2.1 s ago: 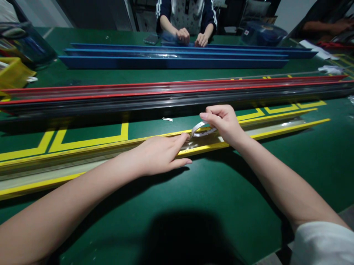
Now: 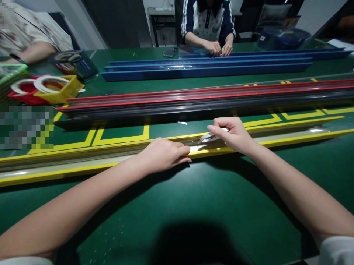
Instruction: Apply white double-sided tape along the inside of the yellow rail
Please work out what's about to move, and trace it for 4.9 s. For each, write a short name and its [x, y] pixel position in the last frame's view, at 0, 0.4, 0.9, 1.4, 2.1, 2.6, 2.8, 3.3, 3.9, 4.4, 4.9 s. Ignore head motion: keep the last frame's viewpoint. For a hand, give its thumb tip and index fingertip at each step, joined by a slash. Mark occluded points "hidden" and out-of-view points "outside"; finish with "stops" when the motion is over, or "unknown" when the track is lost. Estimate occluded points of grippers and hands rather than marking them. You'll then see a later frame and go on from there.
white double-sided tape roll: [214, 135] [205, 142] [206, 139] [207, 138] [206, 138] [205, 140] [205, 140] [205, 140] [205, 141] [202, 139] [206, 138]
long yellow rail: [170, 152] [165, 152] stops
left hand: [191, 160]/[182, 157] [164, 165]/[154, 163] [183, 160]/[169, 151] [180, 162]/[169, 155] [180, 161]/[172, 155] [181, 161]/[174, 155] [182, 161]/[175, 154] [183, 164]/[177, 154] [183, 167]/[179, 154] [189, 164]/[180, 155] [189, 159]/[181, 153]
right hand: [209, 128]/[223, 136] [199, 141]/[212, 147] [200, 137]/[209, 144] [200, 135]/[209, 143] [199, 136]/[209, 143] [198, 138]/[207, 144] [197, 139]/[207, 145] [197, 139]/[207, 145] [197, 141]/[205, 146] [199, 137]/[196, 140] [200, 134]/[202, 141]

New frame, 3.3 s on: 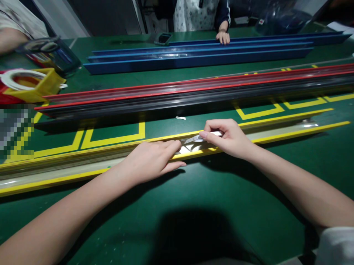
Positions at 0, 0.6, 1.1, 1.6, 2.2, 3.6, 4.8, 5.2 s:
white double-sided tape roll: [209, 136] [208, 137] [205, 134] [209, 133] [208, 134] [209, 134] [208, 131] [214, 131]
left hand: [185, 163]/[177, 152] [185, 166]/[180, 152] [191, 163]/[181, 153] [192, 157]/[182, 151] [191, 158]/[183, 150] [192, 163]/[187, 151] [191, 164]/[189, 151] [191, 163]/[191, 150]
right hand: [200, 136]/[210, 141] [200, 138]/[208, 143] [202, 133]/[198, 137] [203, 129]/[205, 137] [202, 130]/[205, 138] [201, 132]/[201, 138] [203, 127]/[213, 136] [207, 121]/[223, 133]

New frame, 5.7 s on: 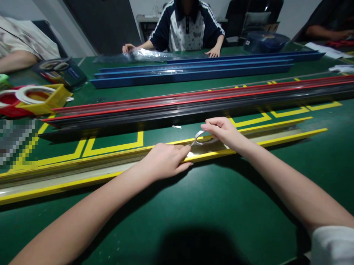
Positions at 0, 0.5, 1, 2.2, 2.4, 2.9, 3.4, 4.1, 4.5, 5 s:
long yellow rail: [160, 156] [161, 156] [161, 155] [159, 158] [159, 157] [155, 158] [146, 159] [149, 157] stops
left hand: [192, 162]/[185, 157] [191, 163]/[185, 156] [192, 165]/[190, 156] [191, 167]/[192, 157] [190, 164]/[185, 159] [190, 165]/[180, 163] [171, 169]/[162, 168] [182, 165]/[178, 163] [182, 164]/[177, 163] [182, 164]/[179, 160]
right hand: [201, 127]/[216, 134] [201, 128]/[215, 135] [199, 129]/[215, 136] [199, 132]/[209, 139] [198, 132]/[211, 139] [198, 135]/[206, 139] [195, 139]/[202, 142] [200, 140]/[205, 140] stops

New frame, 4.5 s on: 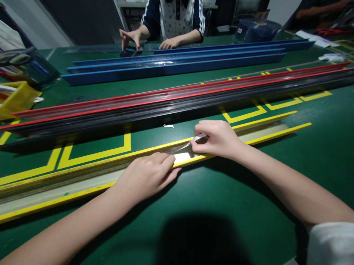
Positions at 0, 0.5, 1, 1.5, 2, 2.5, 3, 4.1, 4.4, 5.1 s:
left hand: [176, 169]/[170, 167] [176, 169]/[172, 164] [176, 170]/[174, 163] [184, 166]/[174, 165] [189, 166]/[179, 160] [189, 166]/[179, 159] [188, 166]/[182, 156] [189, 165]/[180, 160] [190, 166]/[180, 160] [191, 165]/[184, 148]

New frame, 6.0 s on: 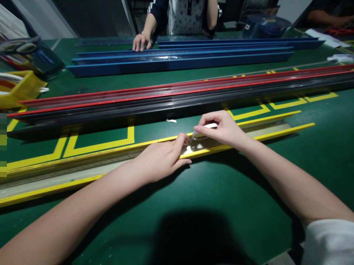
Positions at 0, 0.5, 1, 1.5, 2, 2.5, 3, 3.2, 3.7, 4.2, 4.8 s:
white double-sided tape roll: [205, 130] [204, 130] [202, 131] [204, 129] [207, 128] [207, 128] [207, 128] [207, 129] [201, 132] [193, 136] [193, 135]
long yellow rail: [141, 158] [141, 158] [141, 158] [141, 158] [140, 159] [139, 159] [132, 160] [129, 161] [115, 167] [110, 166] [115, 162]
left hand: [192, 159]/[187, 144] [192, 160]/[188, 143] [191, 159]/[188, 144] [191, 160]/[189, 145] [191, 161]/[189, 147] [191, 160]/[189, 151] [187, 162]/[177, 159] [188, 162]/[177, 159] [165, 167]/[154, 165] [153, 170]/[145, 165] [171, 165]/[157, 158]
right hand: [194, 130]/[200, 134] [194, 131]/[197, 134] [197, 130]/[195, 135] [195, 129]/[202, 129] [198, 124]/[208, 128] [199, 123]/[206, 128] [198, 125]/[204, 129] [198, 130]/[204, 131] [194, 133]/[199, 134] [186, 138]/[190, 139] [188, 137]/[186, 138]

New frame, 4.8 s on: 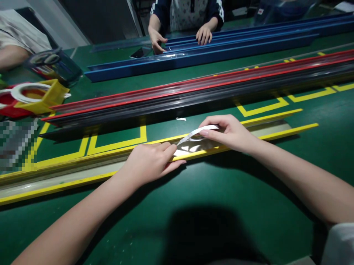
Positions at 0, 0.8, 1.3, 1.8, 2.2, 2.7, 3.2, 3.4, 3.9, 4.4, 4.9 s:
left hand: [182, 163]/[169, 156] [184, 162]/[171, 156] [185, 161]/[174, 156] [184, 161]/[175, 155] [185, 162]/[177, 155] [186, 163]/[180, 153] [185, 163]/[181, 153] [185, 163]/[182, 152] [191, 159]/[185, 151] stops

